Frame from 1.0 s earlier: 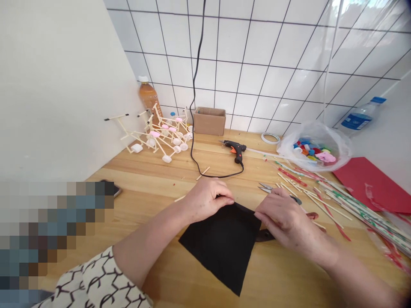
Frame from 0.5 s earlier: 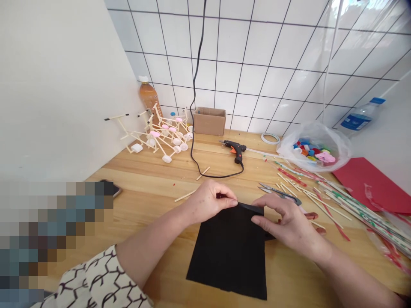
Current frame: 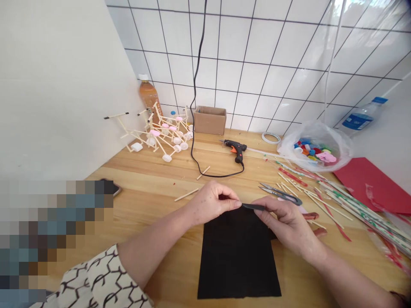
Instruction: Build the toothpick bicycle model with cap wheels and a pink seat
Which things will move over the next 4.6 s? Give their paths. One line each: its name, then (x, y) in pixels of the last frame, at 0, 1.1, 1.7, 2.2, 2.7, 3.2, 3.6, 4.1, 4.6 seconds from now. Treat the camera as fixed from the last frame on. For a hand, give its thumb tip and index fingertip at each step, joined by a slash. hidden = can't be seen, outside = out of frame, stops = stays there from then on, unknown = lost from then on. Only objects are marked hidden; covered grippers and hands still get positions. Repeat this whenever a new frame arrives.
black square sheet: (238, 252) (240, 257) (246, 258) (253, 252) (260, 226) (258, 222) (251, 241) (238, 259) (243, 252)
left hand: (241, 205)/(240, 210) (244, 209)/(243, 215) (247, 209)/(243, 216) (244, 205)/(240, 211) (233, 190)/(229, 194) (226, 173)/(229, 180) (241, 199)/(240, 204) (244, 208)/(246, 215) (241, 205)/(239, 212)
right hand: (255, 210)/(246, 210) (247, 209)/(246, 214) (256, 203)/(254, 214) (263, 198)/(263, 211) (282, 185)/(280, 191) (283, 184)/(281, 191) (268, 197)/(266, 206) (251, 213)/(248, 212) (257, 207)/(264, 222)

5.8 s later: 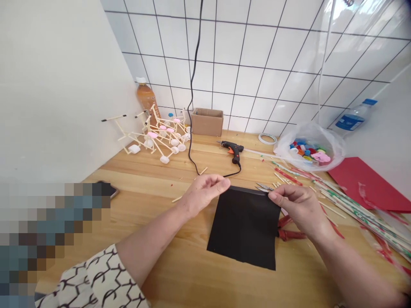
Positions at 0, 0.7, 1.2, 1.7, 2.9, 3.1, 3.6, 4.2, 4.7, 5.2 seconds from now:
black square sheet: (246, 225) (239, 221) (233, 227) (230, 224) (228, 256) (234, 249) (251, 203) (231, 190) (228, 187) (227, 184)
small gray thread snips: (264, 188) (264, 188) (264, 188) (264, 188) (264, 188) (264, 188) (264, 188) (264, 188) (274, 188) (280, 177)
left hand: (229, 181)/(229, 190) (225, 185)/(222, 187) (227, 187)/(223, 188) (234, 196)/(234, 194) (241, 230)/(233, 230) (241, 221)/(237, 222) (229, 184)/(238, 184) (229, 184)/(227, 176) (224, 182)/(223, 177) (222, 180)/(221, 174)
right hand: (268, 193)/(273, 203) (273, 189)/(276, 200) (262, 201)/(257, 197) (262, 194)/(264, 210) (242, 210)/(247, 226) (249, 203)/(251, 217) (278, 181)/(274, 182) (281, 189)/(277, 185) (279, 198)/(273, 195) (283, 189)/(280, 188)

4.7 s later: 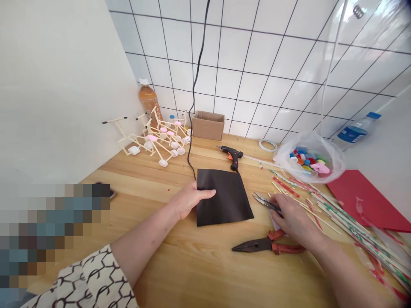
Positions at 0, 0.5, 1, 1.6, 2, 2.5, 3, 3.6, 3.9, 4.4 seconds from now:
black square sheet: (223, 197) (222, 193) (221, 195) (226, 203) (234, 198) (236, 184) (239, 189) (238, 193) (238, 192) (245, 183)
small gray thread snips: (268, 204) (277, 196) (277, 203) (260, 203) (265, 205) (267, 199) (271, 198) (269, 200) (267, 203) (269, 205)
left hand: (220, 192)/(219, 186) (218, 190)/(218, 183) (219, 192)/(221, 183) (221, 201)/(225, 190) (216, 188)/(223, 186) (214, 221)/(236, 186) (241, 228)/(248, 205) (235, 211)/(229, 233) (235, 209)/(226, 233) (244, 205)/(240, 226)
right hand: (275, 210)/(269, 205) (279, 201)/(277, 199) (285, 197)/(277, 205) (254, 203)/(254, 200) (253, 203)/(268, 208) (252, 193)/(267, 201) (254, 200)/(265, 210) (251, 204)/(262, 215) (250, 204)/(259, 212) (255, 198)/(266, 208)

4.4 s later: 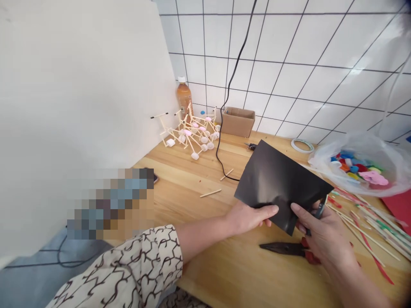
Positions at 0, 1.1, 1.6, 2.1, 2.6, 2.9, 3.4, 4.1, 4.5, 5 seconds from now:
black square sheet: (280, 184) (240, 165) (233, 167) (236, 169) (237, 171) (239, 172) (242, 175) stops
small gray thread snips: (319, 211) (301, 212) (287, 211) (275, 210) (278, 217) (278, 217) (280, 217) stops
left hand: (279, 207)/(273, 227) (259, 181)/(260, 201) (259, 181)/(262, 198) (261, 185)/(266, 200) (261, 186)/(268, 203) (262, 188)/(269, 206) (266, 195)/(274, 211) (265, 193)/(273, 215) (265, 194)/(274, 214) (264, 196)/(273, 214)
right hand: (290, 202)/(302, 214) (304, 200)/(283, 203) unknown

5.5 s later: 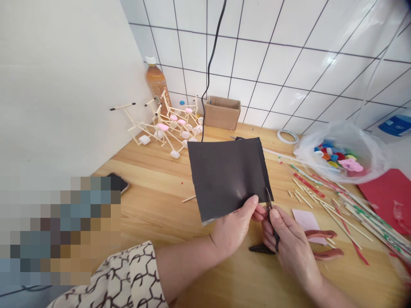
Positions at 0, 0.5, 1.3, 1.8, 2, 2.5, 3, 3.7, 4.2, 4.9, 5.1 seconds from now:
black square sheet: (230, 176) (233, 177) (226, 172) (234, 177) (235, 180) (236, 183) (237, 186) (238, 186) (239, 187) stops
small gray thread snips: (271, 215) (272, 217) (268, 214) (272, 212) (273, 209) (275, 211) (276, 210) (276, 209) (277, 208) stops
left hand: (255, 199)/(265, 216) (256, 202)/(264, 218) (250, 188)/(257, 208) (256, 202)/(262, 215) (256, 212)/(262, 213) (256, 221)/(262, 209) (258, 219)/(261, 222) (259, 215)/(263, 222) (261, 216)/(264, 225) (263, 211)/(267, 228) (262, 208)/(267, 231)
right hand: (269, 210)/(264, 221) (268, 209)/(267, 224) (268, 210)/(262, 219) (272, 208)/(265, 218) (274, 209)/(271, 225) (273, 208)/(275, 228) (275, 208)/(276, 228) (274, 208)/(277, 225) (275, 206)/(278, 227) (277, 206)/(279, 221) (279, 206)/(279, 220)

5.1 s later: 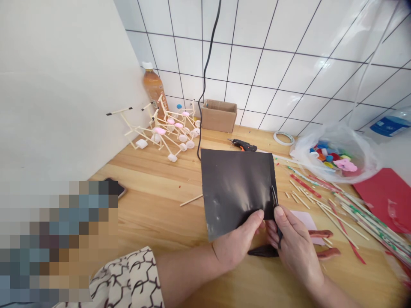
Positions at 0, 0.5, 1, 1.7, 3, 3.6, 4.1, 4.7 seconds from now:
black square sheet: (239, 192) (241, 193) (243, 195) (247, 197) (250, 199) (250, 197) (251, 197) (253, 197)
small gray thread snips: (276, 207) (277, 207) (279, 206) (282, 204) (285, 201) (286, 203) (287, 208) (293, 209)
left hand: (260, 210)/(265, 233) (260, 213)/(263, 228) (264, 213)/(264, 222) (270, 217)/(287, 238) (271, 220)/(290, 244) (272, 220)/(289, 239) (269, 226)/(275, 231) (284, 267)/(290, 251)
right hand: (276, 208)/(277, 222) (276, 208)/(279, 224) (278, 207)/(281, 221) (283, 202)/(274, 214) (284, 202)/(281, 219) (286, 203)/(287, 221) (285, 203)/(284, 220) (277, 208)/(270, 197)

